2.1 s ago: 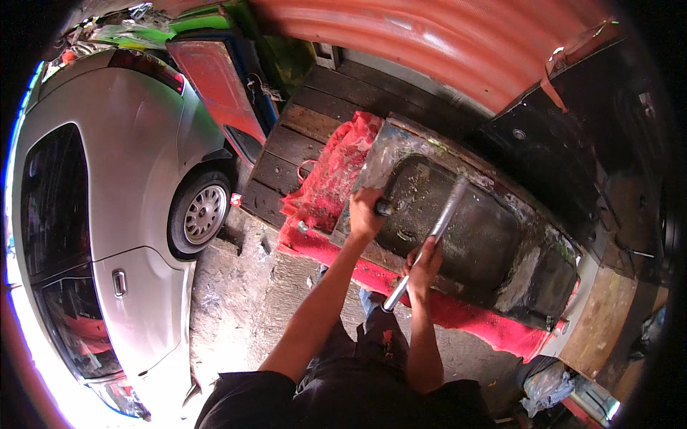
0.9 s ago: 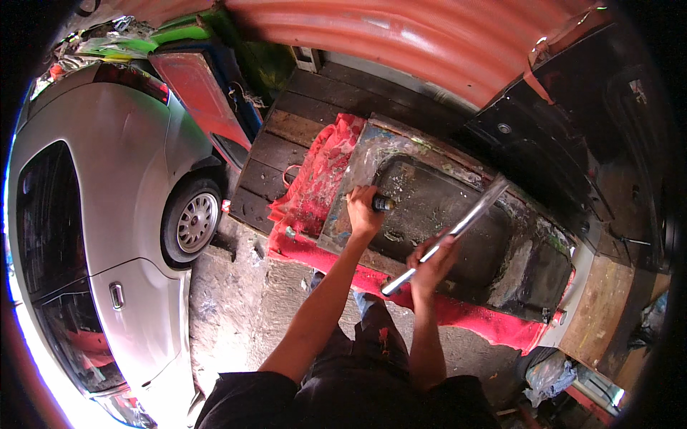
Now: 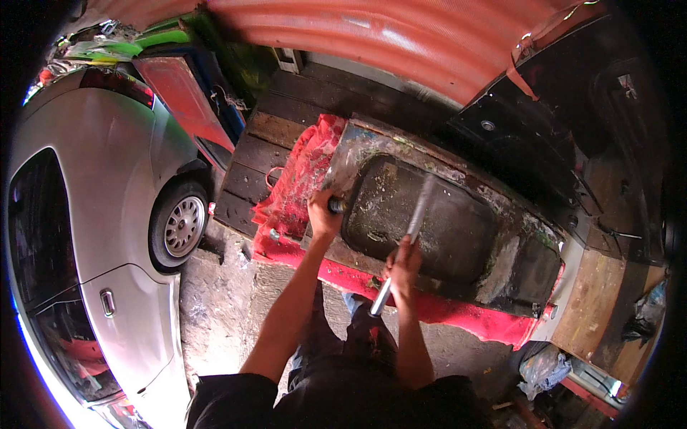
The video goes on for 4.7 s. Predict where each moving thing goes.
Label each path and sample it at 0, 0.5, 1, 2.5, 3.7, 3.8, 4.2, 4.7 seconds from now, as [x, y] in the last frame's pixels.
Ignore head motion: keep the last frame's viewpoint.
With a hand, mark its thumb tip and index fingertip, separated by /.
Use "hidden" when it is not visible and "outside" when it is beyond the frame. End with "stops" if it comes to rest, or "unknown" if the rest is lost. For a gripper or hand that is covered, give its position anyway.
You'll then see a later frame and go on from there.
silver metal pipe: [407, 245] [410, 257] [410, 260] [389, 257] [412, 243] [415, 239] [399, 261] [376, 247]
dark-handled chisel: [335, 204] [371, 212] [368, 217] [363, 196] [347, 215] [360, 219] [367, 210] [364, 203]
left hand: [342, 206]/[338, 197] [374, 217]/[372, 201] [367, 222]/[371, 208] [367, 203]/[369, 191] [349, 221]/[353, 208] [359, 224]/[364, 210] [367, 215]/[369, 201] [365, 204]/[364, 193]
right hand: [408, 238]/[401, 242] [417, 244]/[407, 253] [416, 248]/[406, 256] [396, 239]/[392, 243] [414, 235]/[406, 239] [418, 232]/[410, 239] [406, 247]/[397, 255] [379, 240]/[382, 240]

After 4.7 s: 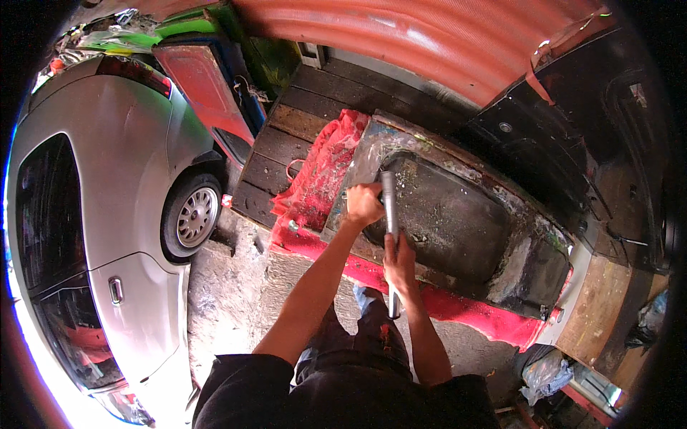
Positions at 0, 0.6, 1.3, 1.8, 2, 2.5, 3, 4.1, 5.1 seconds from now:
silver metal pipe: [393, 241] [439, 237] [437, 244] [429, 247] [427, 246] [431, 246] [412, 237] [398, 244] [402, 244]
right hand: [397, 234]/[399, 234] [445, 228]/[434, 240] [440, 234]/[431, 245] [433, 238]/[423, 248] [430, 236]/[420, 247] [436, 237]/[425, 245] [411, 233]/[404, 240] [402, 235]/[397, 240] [416, 240]/[411, 241]

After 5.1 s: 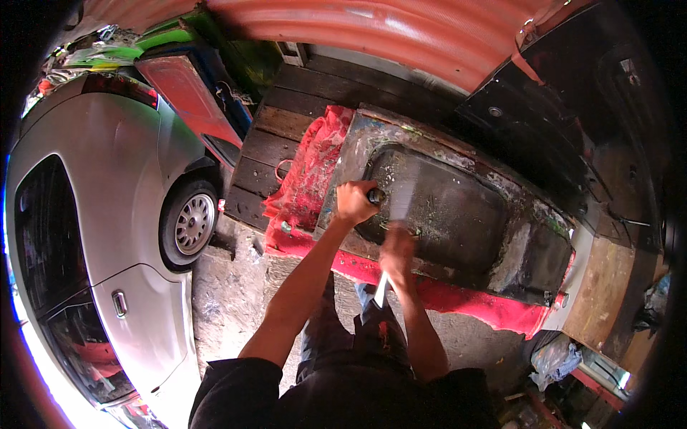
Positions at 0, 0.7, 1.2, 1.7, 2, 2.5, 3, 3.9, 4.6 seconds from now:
silver metal pipe: [395, 238] [428, 237] [435, 232] [411, 242] [438, 230] [417, 255] [410, 265] [396, 271] [428, 275]
dark-handled chisel: [374, 195] [378, 208] [373, 197] [344, 192] [377, 210] [372, 214] [369, 214] [371, 213] [336, 206]
left hand: [372, 198]/[373, 187] [376, 213]/[377, 200] [375, 200]/[374, 190] [355, 199]/[353, 184] [376, 215]/[377, 201] [373, 219]/[375, 207] [371, 219]/[374, 207] [373, 218]/[372, 207] [347, 212]/[346, 198]
right hand: [409, 233]/[404, 235] [432, 228]/[422, 240] [437, 227]/[426, 236] [412, 232]/[407, 238] [439, 223]/[430, 235] [421, 244]/[413, 251] [408, 263]/[405, 260] [396, 263]/[393, 265] [427, 272]/[418, 266]

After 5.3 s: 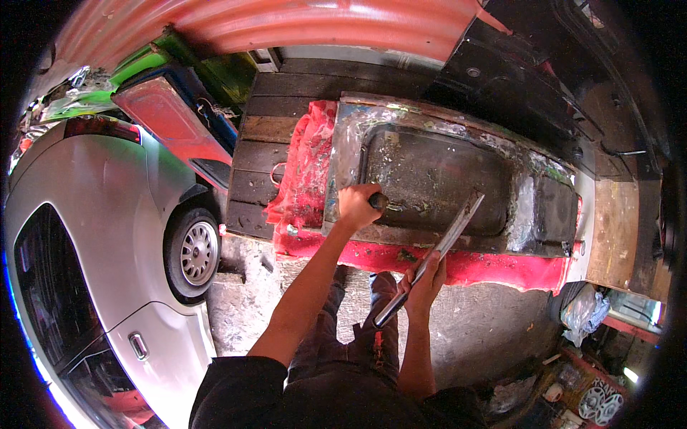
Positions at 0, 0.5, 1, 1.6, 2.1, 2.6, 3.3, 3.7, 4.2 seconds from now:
silver metal pipe: [433, 260] [446, 248] [441, 248] [400, 239] [432, 245] [420, 263] [410, 265] [408, 268] [395, 274]
dark-handled chisel: [376, 201] [373, 199] [373, 202] [379, 196] [335, 205] [377, 232] [369, 227] [339, 245] [341, 246]
left hand: [380, 204]/[378, 194] [379, 202]/[377, 193] [379, 205]/[377, 195] [381, 202]/[383, 188] [346, 203]/[339, 196] [378, 238]/[381, 224] [368, 236]/[373, 220] [341, 253]/[346, 239] [349, 254]/[350, 240]
right hand: [439, 252]/[425, 257] [442, 247]/[431, 248] [438, 244]/[425, 244] [398, 238]/[398, 239] [430, 247]/[419, 247] [422, 258]/[413, 263] [412, 261]/[403, 269] [408, 265]/[400, 272] [393, 273]/[388, 278]

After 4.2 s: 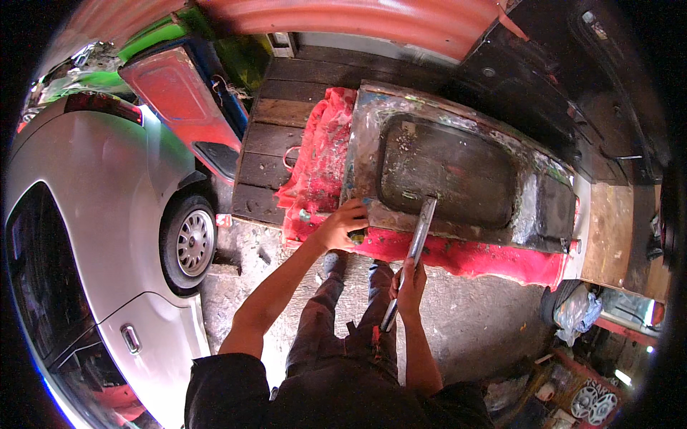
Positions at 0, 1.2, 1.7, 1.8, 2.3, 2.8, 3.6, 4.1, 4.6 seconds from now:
silver metal pipe: [411, 261] [400, 271] [381, 264] [377, 266] [370, 270] [363, 276] [351, 273] [360, 266] [362, 260]
dark-handled chisel: [355, 233] [344, 220] [349, 210] [345, 204] [351, 211] [346, 212] stops
left hand: [362, 241]/[365, 226] [352, 223]/[351, 208] [357, 214]/[354, 199] [355, 211]/[352, 196] [360, 220]/[359, 203] [355, 219]/[352, 204] stops
right hand: [410, 259]/[403, 265] [396, 272]/[391, 271] [374, 276]/[381, 266] [372, 277]/[381, 266] [365, 287]/[373, 274] [362, 292]/[370, 279] [351, 284]/[358, 262] [358, 269]/[366, 253] [359, 273]/[368, 256]

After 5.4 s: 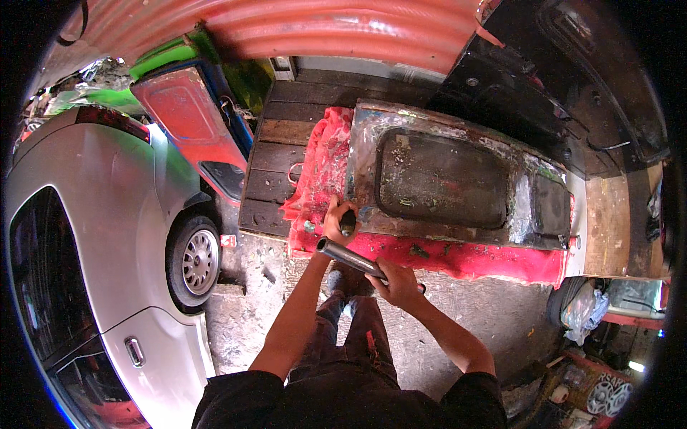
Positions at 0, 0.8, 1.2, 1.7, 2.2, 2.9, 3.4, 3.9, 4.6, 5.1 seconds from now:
silver metal pipe: [370, 267] [368, 263] [364, 270] [373, 255] [377, 258] [382, 245] [377, 265] [374, 270] [384, 265] [405, 257]
dark-handled chisel: [348, 221] [349, 221] [348, 221] [350, 219] [348, 217] [350, 206] [352, 222] [350, 221] [364, 216] [373, 207]
left hand: [356, 224]/[352, 214] [357, 224]/[353, 213] [357, 224]/[354, 214] [358, 222]/[354, 213] [359, 219]/[353, 209] [361, 214]/[356, 203] [362, 223]/[357, 215] [359, 220]/[355, 213] [371, 212]/[364, 204] [373, 206]/[367, 199]
right hand: [366, 280]/[375, 263] [365, 276]/[373, 256] [361, 283]/[369, 263] [369, 265]/[377, 247] [371, 270]/[380, 250] [379, 257]/[387, 249] [371, 277]/[380, 263] [369, 281]/[377, 268] [378, 275]/[386, 259] [396, 262]/[403, 260]

